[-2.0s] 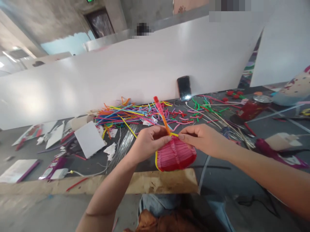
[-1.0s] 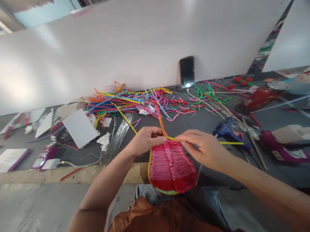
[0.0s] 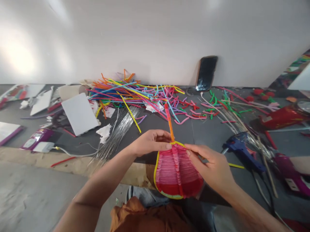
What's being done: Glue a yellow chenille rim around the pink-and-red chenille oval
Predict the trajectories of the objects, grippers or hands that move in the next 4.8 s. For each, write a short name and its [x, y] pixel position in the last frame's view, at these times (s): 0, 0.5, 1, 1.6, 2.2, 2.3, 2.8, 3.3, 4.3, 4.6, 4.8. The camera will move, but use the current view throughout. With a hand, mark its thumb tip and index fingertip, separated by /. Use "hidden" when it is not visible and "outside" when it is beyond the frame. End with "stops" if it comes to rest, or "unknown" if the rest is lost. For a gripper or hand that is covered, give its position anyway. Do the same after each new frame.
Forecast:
pink-and-red chenille oval with orange stem: [177, 171] [176, 171] [177, 173] [177, 174] [177, 164] [177, 164] [181, 166] [196, 149] [184, 161] [185, 160] [187, 159]
yellow chenille rim strip: [179, 144] [177, 144] [177, 146] [177, 146] [177, 138] [178, 138] [182, 138] [195, 139] [164, 176] [167, 176] [170, 177]
left hand: [174, 146]/[174, 140] [174, 145]/[172, 144] [179, 147]/[173, 147] [179, 148]/[175, 146] [172, 136]/[168, 135] [171, 136]/[168, 136] [173, 142]/[174, 134] [149, 125]/[143, 106] [158, 174]/[158, 176] [162, 181]/[163, 177] [172, 179]/[171, 178]
right hand: [189, 152]/[182, 147] [188, 152]/[180, 148] [183, 150]/[177, 146] [185, 150]/[178, 148] [188, 152]/[182, 143] [189, 151]/[182, 143] [194, 149]/[187, 145] [218, 153]/[209, 147] [192, 185]/[182, 185] [195, 184]/[185, 184] [198, 182]/[187, 183]

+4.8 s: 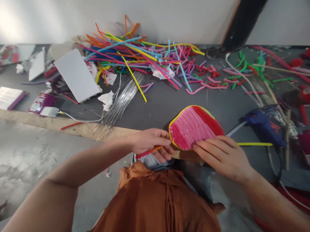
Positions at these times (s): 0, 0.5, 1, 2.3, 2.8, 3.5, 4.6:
pink-and-red chenille oval with orange stem: [195, 128] [200, 126] [199, 125] [200, 122] stops
yellow chenille rim strip: [174, 144] [180, 144] [181, 144] [182, 142] [188, 143] stops
left hand: [177, 145]/[175, 145] [179, 146]/[178, 147] [184, 142]/[178, 146] [181, 133]/[178, 143] [183, 135]/[179, 143] [183, 131]/[186, 144] [187, 139]/[186, 145]
right hand: [203, 150]/[191, 150] [211, 147]/[200, 148] [209, 147]/[200, 146] [211, 143]/[201, 141] [217, 149]/[205, 149] [201, 149]/[195, 145] [199, 149]/[194, 146]

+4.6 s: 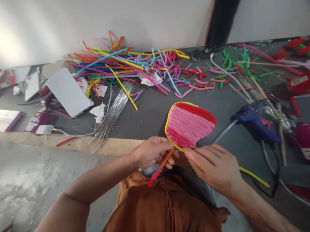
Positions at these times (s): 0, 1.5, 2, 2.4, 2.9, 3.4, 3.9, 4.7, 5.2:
pink-and-red chenille oval with orange stem: [189, 125] [179, 120] [178, 118] [178, 119] [177, 120] [178, 120] [179, 120] [177, 118] [179, 101]
yellow chenille rim strip: [178, 148] [170, 147] [168, 148] [167, 148] [167, 148] [167, 149] [168, 149] [167, 145] [166, 135]
blue hot glue gun: [255, 121] hidden [195, 139] [190, 139] [191, 140] [195, 139] [191, 141] [252, 120] [228, 120]
left hand: [177, 146]/[177, 152] [166, 140]/[166, 145] [163, 142]/[165, 146] [162, 143]/[165, 148] [163, 142]/[165, 148] [164, 142]/[165, 147] [163, 146]/[166, 148] [162, 143]/[165, 134] [164, 136]/[164, 127]

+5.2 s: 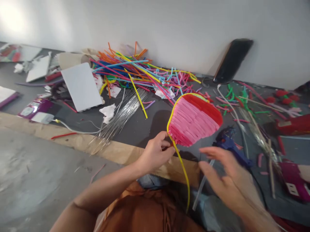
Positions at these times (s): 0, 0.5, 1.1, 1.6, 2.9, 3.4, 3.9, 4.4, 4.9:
pink-and-red chenille oval with orange stem: [195, 119] [193, 116] [193, 117] [192, 118] [194, 118] [198, 123] [195, 125] [202, 126] [202, 144]
yellow chenille rim strip: [176, 148] [177, 148] [176, 147] [176, 145] [176, 145] [178, 146] [181, 147] [186, 146] [209, 125]
left hand: [174, 150]/[174, 140] [169, 149]/[173, 143] [167, 150]/[172, 144] [168, 150]/[172, 145] [173, 147]/[172, 145] [176, 148]/[174, 147] [176, 147]/[173, 148] [179, 148]/[179, 147] [191, 130]/[187, 111]
right hand: [203, 160]/[204, 150] [182, 156]/[181, 148] [178, 153]/[174, 144] [180, 151]/[179, 148] [180, 149]/[180, 151] [186, 148]/[184, 150] [191, 148]/[193, 146] [202, 149]/[196, 146] [225, 133]/[213, 131]

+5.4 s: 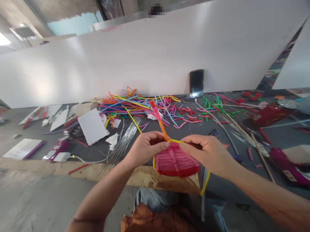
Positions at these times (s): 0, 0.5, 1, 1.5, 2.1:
pink-and-red chenille oval with orange stem: [176, 160] [172, 164] [169, 174] [164, 174] [167, 169]
yellow chenille rim strip: [176, 141] [172, 144] [168, 148] [166, 154] [170, 152]
left hand: [171, 144]/[171, 142] [168, 146]/[167, 146] [165, 148]/[165, 149] [161, 159]/[163, 143] [167, 151]/[163, 134]
right hand: [180, 145]/[176, 150] [177, 148]/[172, 149] [176, 153]/[166, 150] [172, 158]/[164, 157] [175, 157]/[169, 152]

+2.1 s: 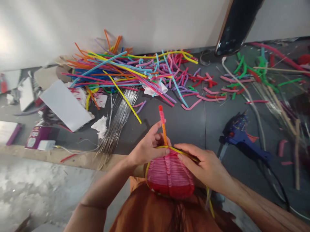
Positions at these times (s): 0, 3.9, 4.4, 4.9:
pink-and-red chenille oval with orange stem: [170, 173] [163, 166] stops
yellow chenille rim strip: [175, 150] [169, 143] [173, 144] [172, 146]
blue hot glue gun: [243, 139] hidden hidden [280, 119]
left hand: [171, 151]/[165, 121] [165, 145]/[161, 122] stops

